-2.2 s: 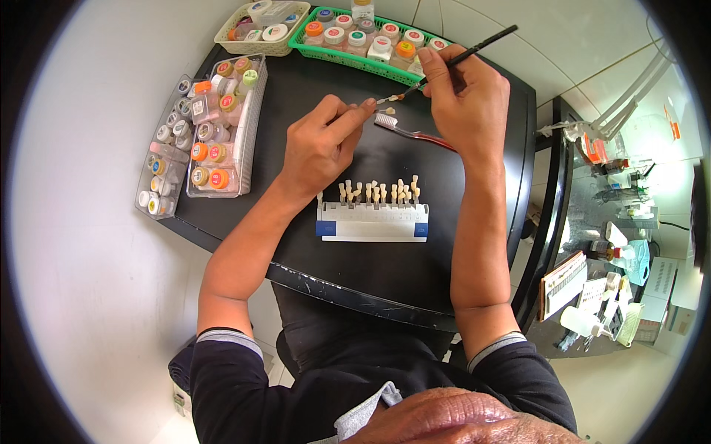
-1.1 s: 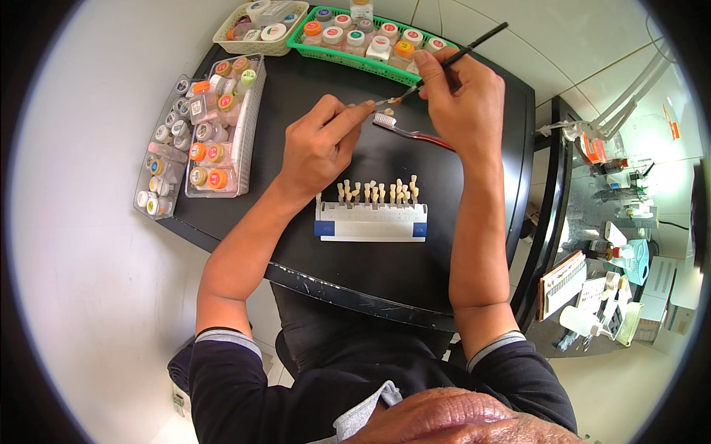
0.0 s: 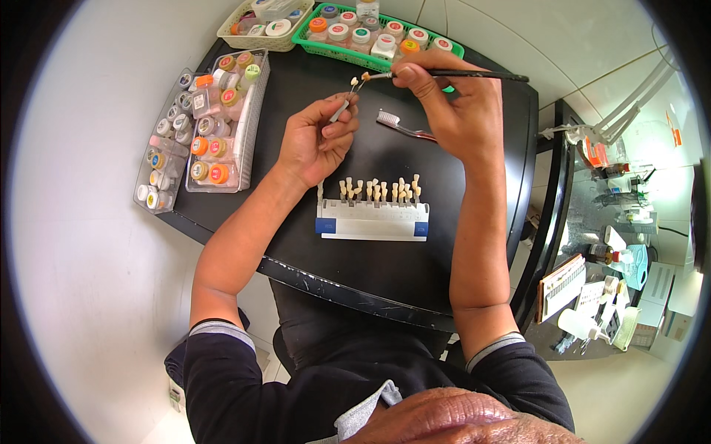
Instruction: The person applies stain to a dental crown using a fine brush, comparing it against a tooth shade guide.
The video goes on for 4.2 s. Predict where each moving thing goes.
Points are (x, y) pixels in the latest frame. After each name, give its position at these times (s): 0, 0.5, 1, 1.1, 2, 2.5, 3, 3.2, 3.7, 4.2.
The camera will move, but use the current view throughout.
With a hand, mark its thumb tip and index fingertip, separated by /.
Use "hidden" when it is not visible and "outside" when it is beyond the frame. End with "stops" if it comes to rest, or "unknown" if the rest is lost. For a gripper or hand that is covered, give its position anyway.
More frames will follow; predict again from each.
fine black-handled brush: (447, 73) (451, 68) (455, 64) (456, 63) (421, 104) (421, 101) (418, 112) stops
tooth shade tab: (358, 89) (361, 92) (363, 94) (364, 94) (344, 108) (346, 113) (343, 123) stops
tooth shade tab: (349, 94) (352, 97) (354, 97) (355, 97) (335, 105) (336, 110) (341, 117) stops
left hand: (335, 97)/(351, 99) (337, 100)/(355, 102) (341, 100)/(356, 104) (340, 101)/(357, 104) (335, 112)/(333, 114) (335, 117)/(334, 121) stops
right hand: (395, 66)/(400, 64) (407, 57)/(406, 64) (411, 51)/(409, 57) (410, 52)/(410, 59) (398, 99)/(387, 107) (396, 97)/(390, 106) (389, 103)/(383, 110) stops

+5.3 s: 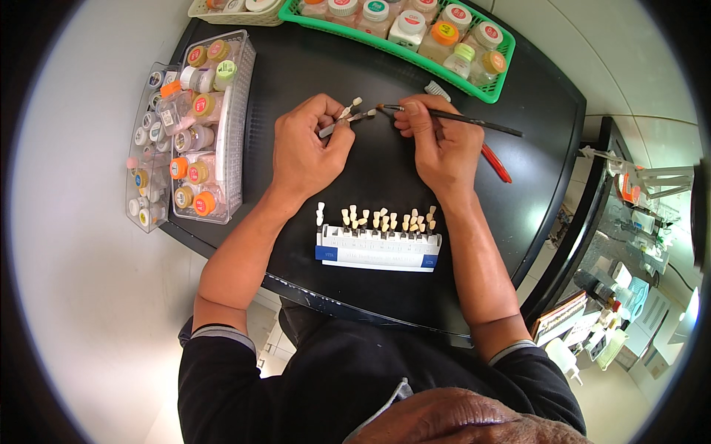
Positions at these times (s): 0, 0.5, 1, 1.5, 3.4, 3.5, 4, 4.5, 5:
fine black-handled brush: (449, 115) (452, 120) (448, 124) (442, 121) (456, 115) (457, 110) (465, 112) (455, 112) (451, 113)
tooth shade tab: (357, 117) (358, 117) (356, 118) (356, 118) (372, 125) stops
tooth shade tab: (345, 111) (347, 111) (346, 111) (346, 111) (375, 114) stops
left hand: (341, 122)/(341, 122) (341, 122)/(341, 122) (340, 122)/(341, 123) (341, 122)/(341, 122) (357, 127)/(362, 122) stops

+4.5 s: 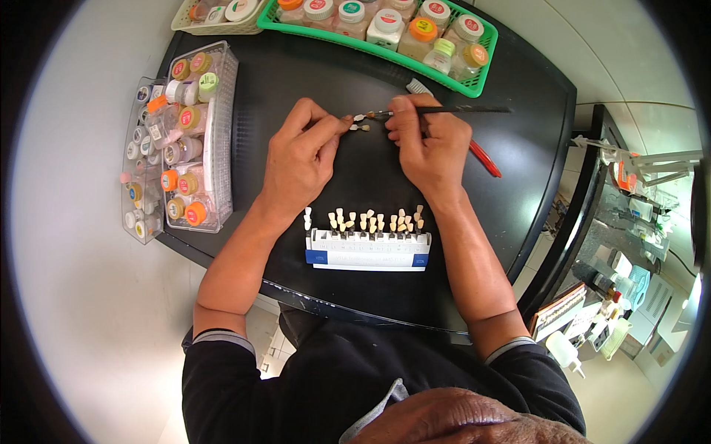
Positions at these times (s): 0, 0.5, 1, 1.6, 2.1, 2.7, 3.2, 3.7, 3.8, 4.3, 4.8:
fine black-handled brush: (439, 109) (435, 110) (441, 107) (448, 110) (441, 115) (436, 117) (443, 122) (443, 117) (441, 112) (452, 115) (437, 105)
tooth shade tab: (354, 128) (354, 127) (354, 127) (356, 127) (357, 125) (355, 124) (354, 122) (355, 120) (354, 120) (351, 106) (346, 82)
tooth shade tab: (358, 118) (358, 118) (357, 116) (359, 116) (358, 115) (355, 117) (353, 113) (354, 114) (352, 114) (348, 103) (339, 81)
left hand: (342, 130)/(347, 124) (343, 128)/(347, 123) (342, 130)/(347, 123) (342, 129)/(346, 124) (340, 130)/(349, 119) (344, 130)/(349, 120) (342, 133)/(346, 125) (343, 132)/(346, 125) (342, 132)/(346, 125) (340, 121)/(340, 110) (331, 99)/(340, 89)
right hand: (397, 98)/(397, 108) (395, 100)/(394, 106) (395, 98)/(396, 111) (400, 97)/(399, 109) (399, 103)/(396, 109) (390, 103)/(391, 109) (397, 105)/(394, 114) (394, 102)/(394, 110) (398, 101)/(394, 109) (409, 94)/(405, 90) (404, 84)/(395, 73)

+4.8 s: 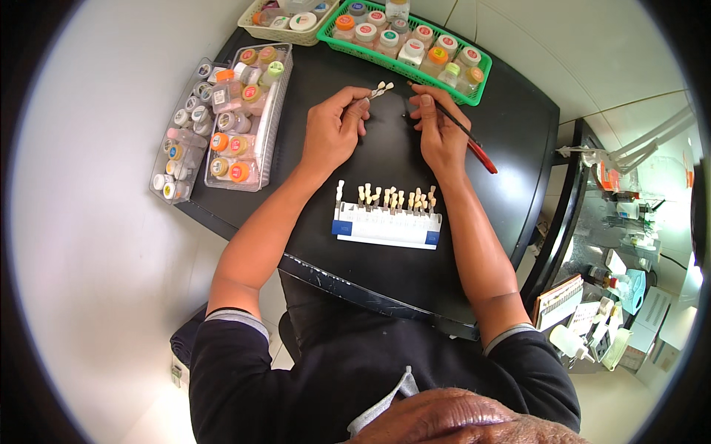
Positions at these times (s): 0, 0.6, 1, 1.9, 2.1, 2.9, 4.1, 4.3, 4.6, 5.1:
fine black-handled brush: (447, 113) (449, 106) (440, 98) (382, 123) (383, 123) (361, 141) (361, 146) (362, 150) (360, 147) (356, 134)
tooth shade tab: (379, 92) (370, 83) (360, 84) hidden hidden hidden hidden hidden hidden hidden
tooth shade tab: (373, 91) (364, 91) (359, 98) (354, 198) (358, 195) (352, 191) stops
left hand: (366, 104)/(373, 98) (358, 92)/(366, 94) (357, 99)/(361, 90) (361, 228)/(301, 175) (365, 230)/(306, 173) (365, 228)/(334, 183) (366, 222)/(323, 191) (366, 219)/(326, 191) (361, 215)/(326, 190) (359, 215)/(328, 192)
right hand: (422, 95)/(416, 88) (425, 90)/(417, 83) (420, 84)/(408, 75) (358, 153)/(355, 145) (362, 155)/(358, 147) (353, 161)/(351, 151) (360, 165)/(368, 157) (360, 169)/(368, 162) (358, 166)/(360, 154) (357, 147)/(363, 130)

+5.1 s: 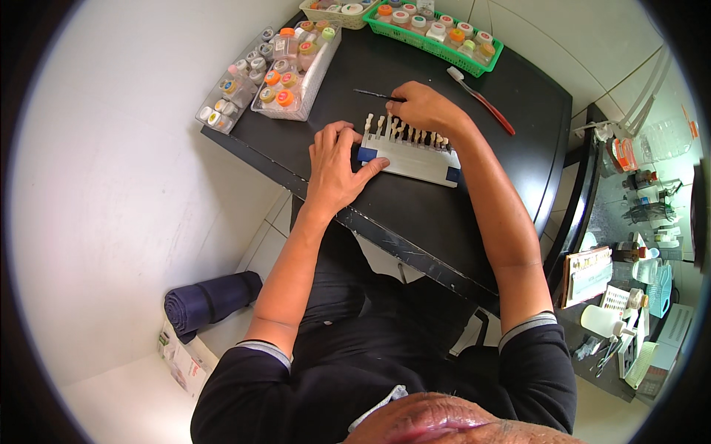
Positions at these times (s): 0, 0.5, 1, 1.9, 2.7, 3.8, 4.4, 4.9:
fine black-handled brush: (390, 98) (422, 57) (458, 56) (465, 76) (476, 73) (466, 79) stops
tooth shade tab: (389, 122) (407, 88) (427, 67) (410, 75) (417, 73) (415, 80) stops
left hand: (385, 162)/(359, 139) (375, 140)/(348, 117) (424, 81)/(423, 74) (410, 80)/(409, 77) (411, 82)/(414, 77) (409, 88)/(413, 85) stops
right hand: (389, 105)/(396, 98) (419, 68)/(419, 79) (443, 54)/(435, 61) (458, 63)/(441, 64) (458, 64)/(448, 64) (443, 69)/(441, 69) stops

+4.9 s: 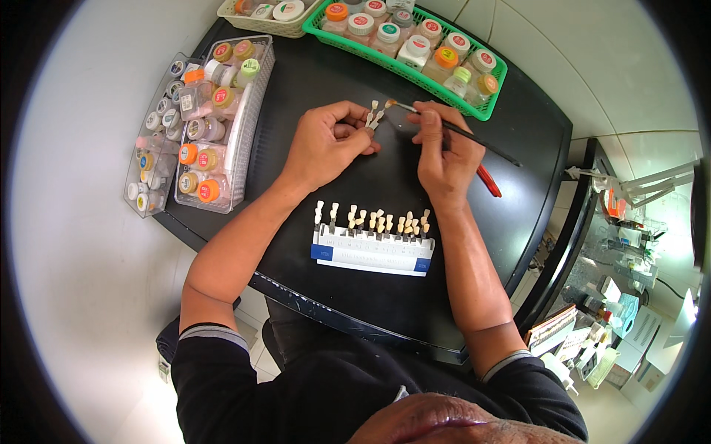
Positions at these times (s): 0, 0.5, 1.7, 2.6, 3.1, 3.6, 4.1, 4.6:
fine black-handled brush: (453, 128) (456, 135) (445, 134) (468, 128) (454, 134) stops
tooth shade tab: (379, 115) (379, 116) (378, 117) (382, 106) (369, 105) (371, 107) (372, 107) (373, 115)
left hand: (367, 132)/(374, 123) (366, 131)/(374, 124) (365, 133)/(373, 123) (370, 119)/(371, 105) (366, 118)/(365, 119) (367, 119)/(366, 119) (369, 121)/(368, 118) (369, 124)/(369, 124)
right hand: (426, 110)/(419, 106) (419, 113)/(415, 109) (407, 119)/(401, 116) (457, 115)/(439, 105) (410, 116)/(408, 116) (412, 111)/(411, 111) (419, 109)/(415, 109) (425, 110)/(418, 108)

